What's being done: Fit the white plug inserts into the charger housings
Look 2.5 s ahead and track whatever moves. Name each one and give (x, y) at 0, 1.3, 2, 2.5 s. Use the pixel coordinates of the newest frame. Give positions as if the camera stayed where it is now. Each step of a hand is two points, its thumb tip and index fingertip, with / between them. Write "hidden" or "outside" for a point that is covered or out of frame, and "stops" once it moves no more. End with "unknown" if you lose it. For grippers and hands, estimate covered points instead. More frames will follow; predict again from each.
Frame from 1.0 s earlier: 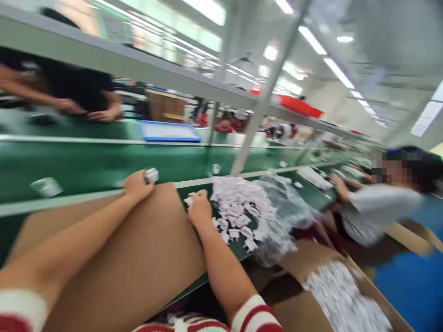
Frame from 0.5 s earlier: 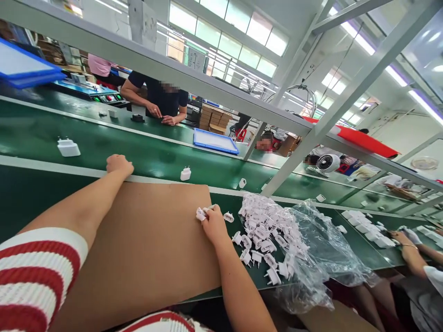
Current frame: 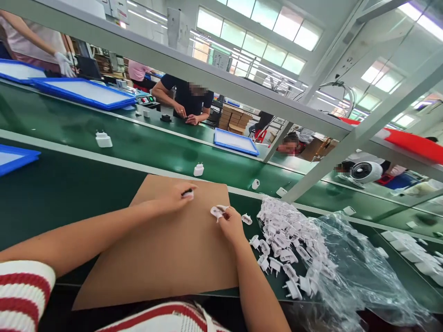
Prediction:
white charger housing: (188, 194) (202, 213) stops
white plug insert: (217, 212) (215, 213) (207, 215) (206, 214)
left hand: (192, 196)/(197, 188) (204, 218)/(210, 210) (206, 222)/(204, 218) (205, 223)/(202, 220)
right hand: (219, 215)/(215, 210) (213, 211)/(214, 204) (209, 217)/(204, 209) (210, 218)/(201, 211)

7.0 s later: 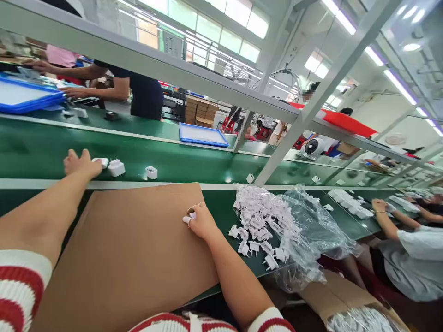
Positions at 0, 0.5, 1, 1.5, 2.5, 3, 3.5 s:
white charger housing: (100, 163) (78, 162) (171, 213) (175, 219) (177, 216) stops
white charger housing: (151, 172) (151, 172) (151, 172) (151, 172) (72, 175) (109, 189) (139, 201)
white plug insert: (190, 218) (188, 214) (190, 213) (185, 215) (186, 212) (188, 208) (191, 204)
left hand: (109, 159)/(95, 155) (95, 157)/(78, 155) (175, 218)/(175, 208) (180, 223)/(180, 217) (124, 184)/(105, 171) unknown
right hand: (185, 219)/(188, 214) (183, 215)/(186, 215) (187, 215)/(189, 205) (184, 215)/(181, 209) (184, 211)/(186, 204) unknown

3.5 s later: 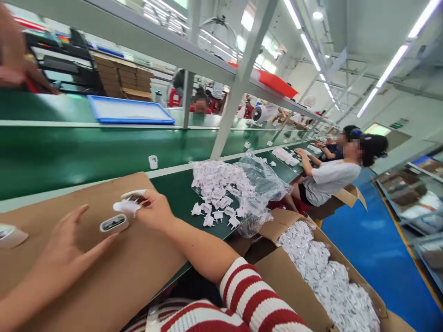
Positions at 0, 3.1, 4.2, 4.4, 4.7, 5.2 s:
white charger housing: (153, 162) (98, 168) (113, 225) (120, 229) stops
white plug insert: (127, 207) hidden outside stops
white plug insert: hidden (157, 203) (152, 215) (143, 210) (130, 217) (123, 225)
right hand: (126, 205)/(125, 197) (154, 206)/(157, 195) (148, 220)/(142, 212) (137, 209)/(140, 202) (123, 219)/(128, 209) (131, 224)/(121, 221)

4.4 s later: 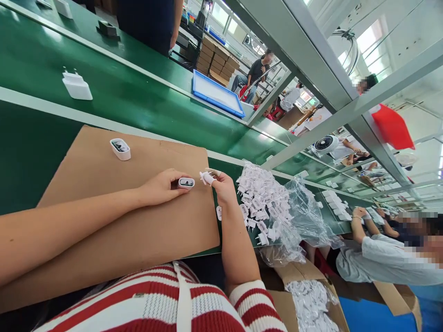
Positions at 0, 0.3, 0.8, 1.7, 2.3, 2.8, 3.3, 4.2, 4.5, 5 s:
white charger housing: (186, 183) (187, 184) (186, 184) (186, 184) (183, 175) (183, 171) (185, 167) (187, 178) (186, 181) (176, 171)
white plug insert: (206, 178) (197, 179) (189, 182) (190, 181) (189, 172) (190, 169) (194, 165) hidden hidden hidden
white plug insert: hidden hidden hidden hidden hidden (222, 190) (200, 175) (201, 184) (199, 187) (194, 175)
left hand: (190, 191)/(192, 180) (189, 191)/(190, 184) (189, 191)/(187, 188) (190, 191)/(187, 188) (189, 182)/(188, 176) (191, 181)/(190, 175) (193, 177)/(189, 169) (189, 183)/(193, 177) (186, 186)/(200, 169) (186, 176)/(191, 164)
right hand: (204, 175)/(205, 170) (195, 177)/(197, 171) (196, 184)/(191, 177) (197, 184)/(187, 184) (203, 193)/(216, 174) (230, 196)/(228, 187) (191, 171)/(189, 165) (193, 183)/(196, 174) (191, 187)/(194, 178) (187, 175)/(192, 164)

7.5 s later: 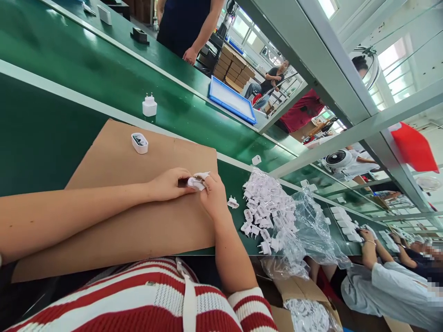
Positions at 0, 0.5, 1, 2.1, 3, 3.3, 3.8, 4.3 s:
white charger housing: (140, 142) (140, 142) (140, 142) (169, 166) (186, 185) stops
white charger housing: (193, 183) (184, 196) (177, 137) (49, 70) stops
white plug insert: (199, 182) (185, 200) (180, 134) (40, 54) stops
white plug insert: (233, 202) (233, 202) (225, 208) (202, 194) (191, 184) (190, 182) stops
left hand: (197, 191)/(193, 187) (194, 198)/(188, 195) (188, 145)/(185, 140) (173, 175)/(167, 167) (188, 191)/(183, 189) stops
right hand: (205, 187)/(194, 179) (198, 190)/(192, 180) (229, 207)/(226, 202) (204, 193)/(201, 188) (197, 187)/(186, 181) (198, 187)/(185, 181) (197, 186)/(189, 186) (190, 184)/(188, 184)

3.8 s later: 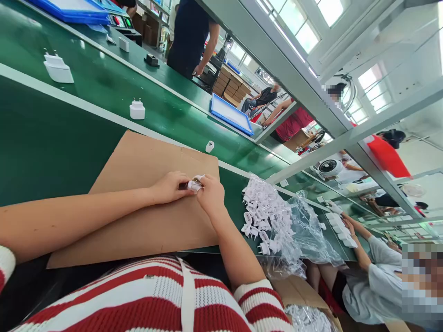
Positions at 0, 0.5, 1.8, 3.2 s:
white charger housing: (193, 185) (193, 185) (192, 184) (191, 198)
white plug insert: (198, 183) (197, 184) (200, 182) (203, 201)
left hand: (196, 192)/(190, 191) (195, 194)/(188, 191) (194, 190)/(194, 186) (194, 203)/(189, 205)
right hand: (203, 189)/(196, 188) (197, 187)/(195, 186) (197, 188)/(195, 177) (193, 205)/(197, 196)

